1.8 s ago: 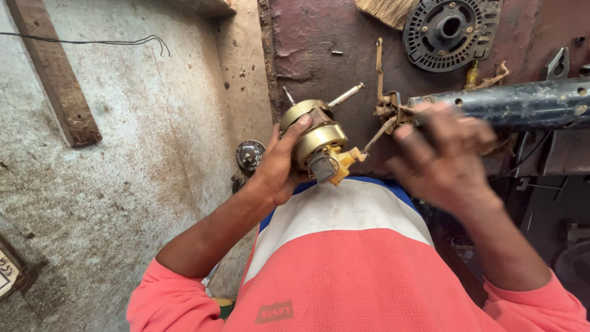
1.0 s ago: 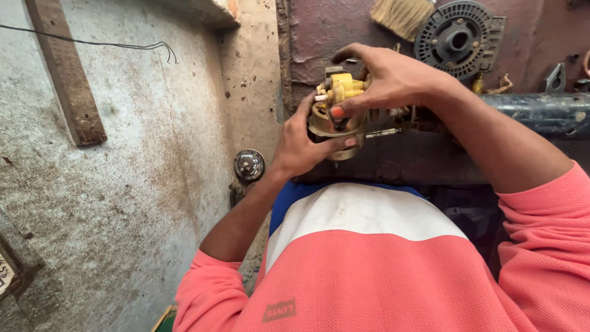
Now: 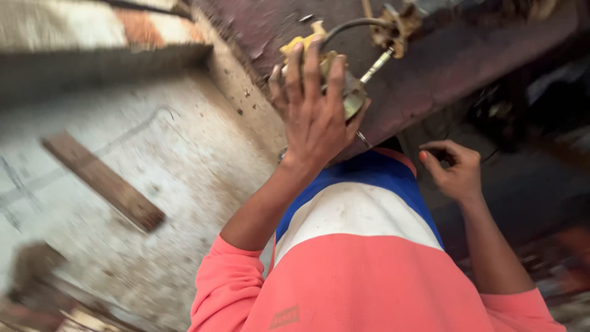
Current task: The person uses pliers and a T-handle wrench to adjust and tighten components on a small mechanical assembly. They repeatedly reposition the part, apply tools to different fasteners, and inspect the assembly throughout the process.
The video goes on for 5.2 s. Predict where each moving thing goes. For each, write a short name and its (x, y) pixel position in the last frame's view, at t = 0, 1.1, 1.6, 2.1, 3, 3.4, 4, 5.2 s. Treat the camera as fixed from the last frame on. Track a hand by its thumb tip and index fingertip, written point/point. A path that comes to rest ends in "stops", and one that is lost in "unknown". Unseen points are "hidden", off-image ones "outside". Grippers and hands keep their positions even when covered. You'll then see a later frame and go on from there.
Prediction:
small metal fan motor with yellow gearbox: (332, 83) hidden hidden (444, 60) (421, 44) (402, 46) (379, 57) (379, 38)
T-handle wrench with yellow handle: hidden hidden (382, 123) (372, 136) (437, 165) (440, 148) (453, 149) (466, 128)
left hand: (368, 101)/(334, 58) (405, 84)/(379, 54) (424, 76)/(404, 41) (438, 70)/(426, 33) (431, 69)/(435, 23) (416, 68)/(419, 24) (403, 67)/(388, 26) (398, 50)/(382, 7)
right hand: (425, 152)/(427, 145) (389, 95)/(392, 90) (387, 111)/(382, 111) (386, 139)/(384, 139) (470, 214)/(451, 196) (475, 196)/(453, 174) (500, 195)/(476, 172) (488, 167)/(484, 141)

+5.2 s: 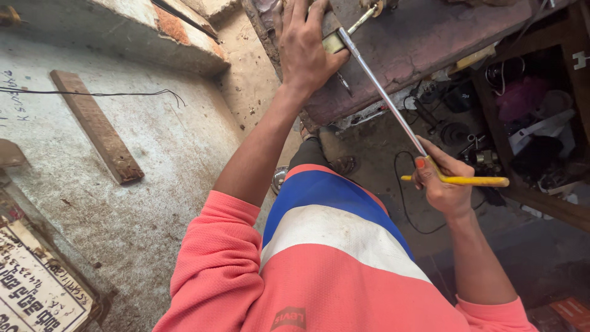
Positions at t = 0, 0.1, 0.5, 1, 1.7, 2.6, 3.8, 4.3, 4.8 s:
small metal fan motor with yellow gearbox: (327, 28) (329, 23) (323, 32) (309, 24) (318, 38) (313, 31) (306, 29) (303, 24) (302, 26)
T-handle wrench with yellow handle: (402, 122) (404, 117) (395, 119) (375, 136) (384, 136) (390, 123) (331, 21) outside outside
left hand: (344, 42)/(326, 1) (344, 41)/(325, 0) (338, 59)/(333, 4) (320, 64)/(355, 26) (334, 59)/(322, 5) (332, 53)/(316, 11) (323, 53)/(307, 5) (321, 45)/(305, 6) (318, 43)/(303, 5)
right hand: (419, 160)/(419, 138) (422, 161)/(422, 136) (433, 172)/(406, 135) (397, 176)/(391, 149) (401, 188)/(415, 163) (419, 192)/(429, 176) (362, 62)/(382, 62) (324, 39)/(316, 26) (319, 37)/(315, 28)

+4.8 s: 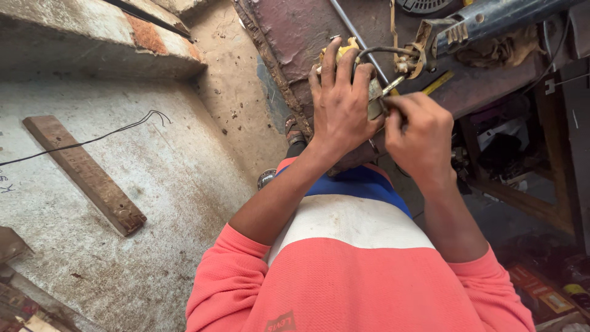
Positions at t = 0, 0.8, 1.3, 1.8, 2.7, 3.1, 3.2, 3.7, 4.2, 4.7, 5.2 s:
T-handle wrench with yellow handle: (363, 46) (363, 46) (363, 46) (363, 46) (363, 46) (363, 46) (363, 46) (363, 46) (363, 46) (363, 46) (398, 91)
right hand: (390, 106)/(385, 95) (387, 105)/(385, 97) (379, 100)/(378, 95) (378, 100)/(378, 95) (375, 106)/(377, 97) (378, 103)/(375, 93) (377, 102)/(376, 95) (378, 101)/(376, 97) (378, 102)/(377, 96) (390, 109)/(392, 102) (415, 132)/(431, 124)

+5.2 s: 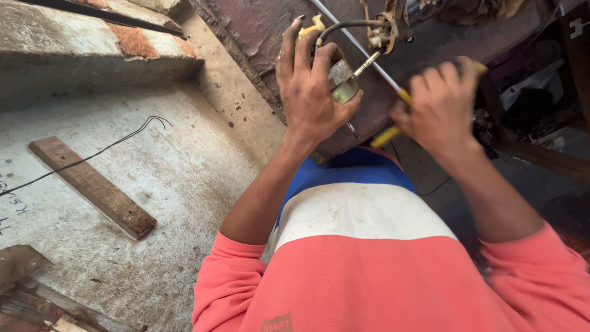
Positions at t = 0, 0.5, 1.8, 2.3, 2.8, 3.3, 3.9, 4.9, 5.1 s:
T-handle wrench with yellow handle: (373, 64) (436, 157) (407, 155) stops
left hand: (353, 89)/(336, 53) (359, 86)/(340, 48) (367, 84)/(345, 50) (360, 86)/(336, 45) (353, 92)/(334, 44) (355, 90)/(333, 48) stops
right hand: (402, 103)/(418, 92) (458, 205)/(456, 185) (424, 194)/(423, 168) (431, 196)/(432, 181) (423, 194)/(425, 178) (420, 194)/(418, 175) (420, 196)/(429, 179) (416, 199)/(430, 180) (413, 200)/(432, 179)

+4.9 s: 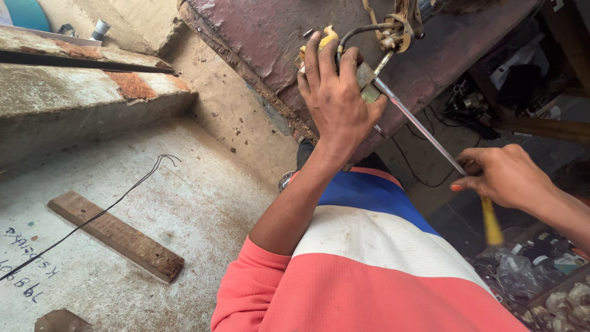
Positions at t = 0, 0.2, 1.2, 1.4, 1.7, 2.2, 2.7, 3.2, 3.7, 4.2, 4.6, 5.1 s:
T-handle wrench with yellow handle: (435, 143) (435, 143) (431, 144) (430, 145) (433, 141) (459, 96) (360, 49) stops
right hand: (453, 186)/(462, 165) (450, 187)/(464, 163) (457, 174)/(454, 161) (456, 177)/(459, 163) (456, 172)/(455, 163) (482, 116)/(481, 100) (391, 86)/(384, 72) (382, 83)/(379, 73) (380, 91)/(378, 83) stops

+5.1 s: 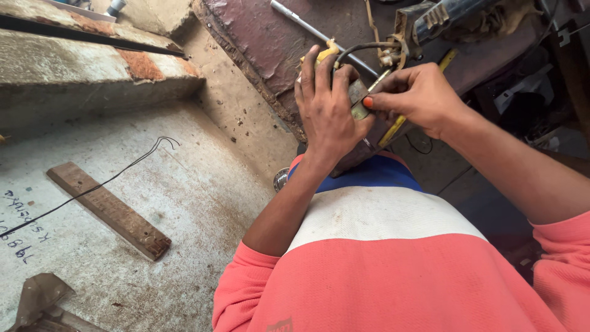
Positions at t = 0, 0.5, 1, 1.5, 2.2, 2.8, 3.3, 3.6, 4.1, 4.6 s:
small metal fan motor with yellow gearbox: (350, 89) (349, 90) (348, 91) (348, 87) (351, 89) (349, 78) (344, 78) (341, 77) (343, 74) (348, 73)
T-handle wrench with yellow handle: (358, 62) (358, 62) (358, 62) (358, 62) (358, 62) (420, 99) (421, 151) (410, 145) (414, 146) (416, 143)
left hand: (367, 106)/(350, 72) (367, 107)/(352, 75) (368, 106)/(350, 70) (368, 106)/(352, 71) (373, 102)/(351, 67) (372, 93)/(347, 57) (372, 89)/(345, 60) (367, 87)/(341, 60) (364, 90)/(342, 57) (367, 90)/(347, 56)
right hand: (371, 100)/(372, 95) (371, 98)/(370, 94) (370, 104)/(371, 98) (373, 98)/(372, 95) (377, 96)/(381, 92) (453, 136)/(460, 128) (453, 191)/(448, 179) (445, 182)/(427, 176) (451, 175)/(425, 178) (442, 184)/(436, 165)

